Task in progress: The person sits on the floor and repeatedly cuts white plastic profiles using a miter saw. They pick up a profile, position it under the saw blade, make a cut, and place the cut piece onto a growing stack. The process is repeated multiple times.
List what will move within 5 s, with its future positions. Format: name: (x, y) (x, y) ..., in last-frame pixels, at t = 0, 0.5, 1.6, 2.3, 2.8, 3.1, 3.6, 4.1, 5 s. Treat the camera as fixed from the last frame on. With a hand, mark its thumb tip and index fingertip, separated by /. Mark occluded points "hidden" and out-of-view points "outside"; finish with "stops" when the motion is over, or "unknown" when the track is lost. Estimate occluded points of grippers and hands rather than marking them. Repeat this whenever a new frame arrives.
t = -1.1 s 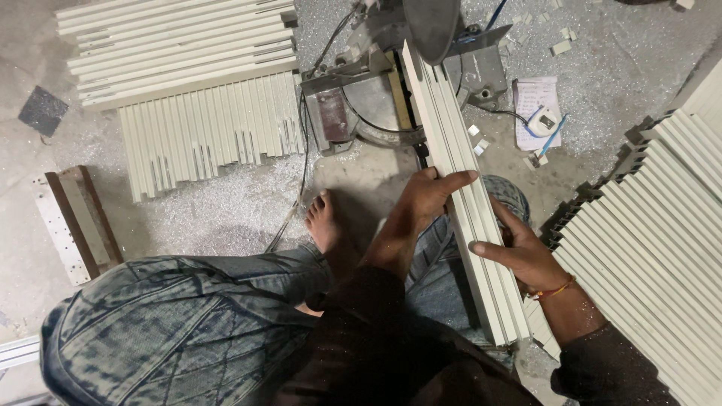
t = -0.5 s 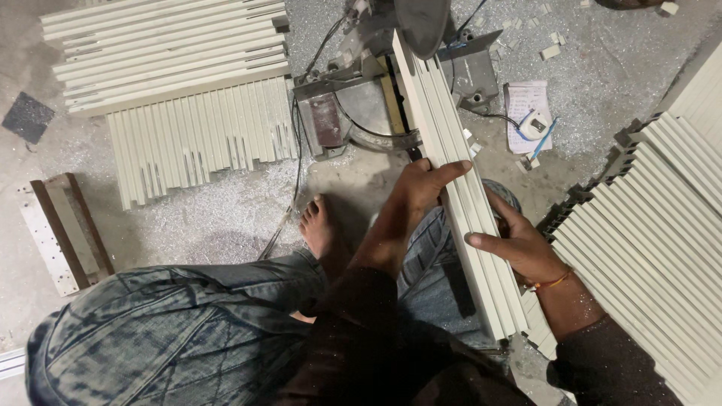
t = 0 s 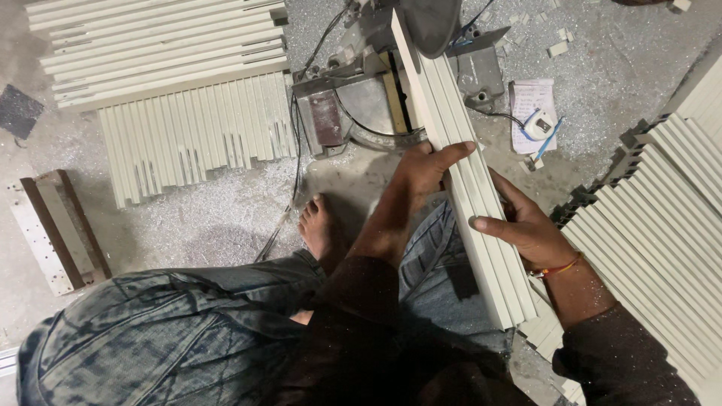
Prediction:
white grooved plastic profile: (466, 180) (465, 187) (475, 198) (475, 186) (477, 181) (481, 209) (675, 241) (498, 285) (477, 261)
left hand: (468, 147)/(460, 152) (468, 156)/(463, 157) (480, 165)/(469, 168) (479, 148)/(466, 156) (478, 147)/(469, 152) (477, 180)/(475, 184) (660, 297)/(647, 250) (525, 289)/(524, 287) (453, 189)/(454, 190)
right hand: (476, 222)/(479, 169) (475, 229)/(480, 179) (486, 241)/(490, 187) (486, 223)/(492, 172) (489, 221)/(491, 169) (487, 248)/(494, 199) (566, 306)/(609, 266) (568, 372)/(564, 322) (494, 309)/(497, 263)

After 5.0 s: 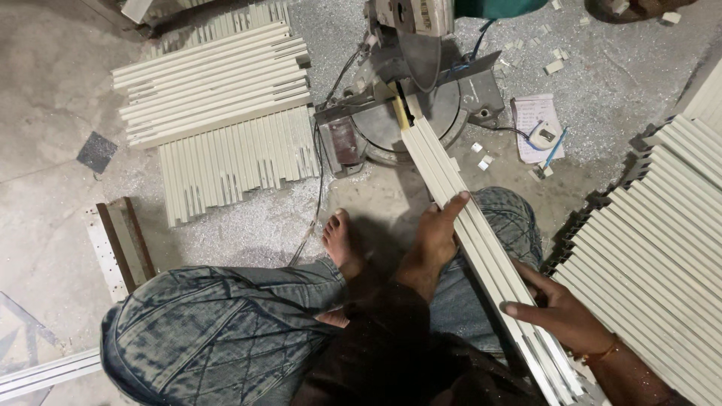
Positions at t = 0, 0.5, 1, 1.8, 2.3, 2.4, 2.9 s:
white grooved plastic profile: (491, 262) (481, 254) (479, 251) (470, 228) (468, 226) (467, 226) (461, 210)
left hand: (462, 195)/(464, 197) (457, 187)/(459, 190) (456, 183)/(457, 187) (461, 185)/(459, 187) (459, 183)/(457, 185) (458, 180)/(456, 183) (452, 163)/(450, 167)
right hand: (509, 306)/(511, 264) (499, 300)/(499, 255) (498, 299)/(500, 255) (484, 276)/(489, 234) (483, 276)/(488, 234) (481, 274)/(486, 232) (478, 256)/(480, 215)

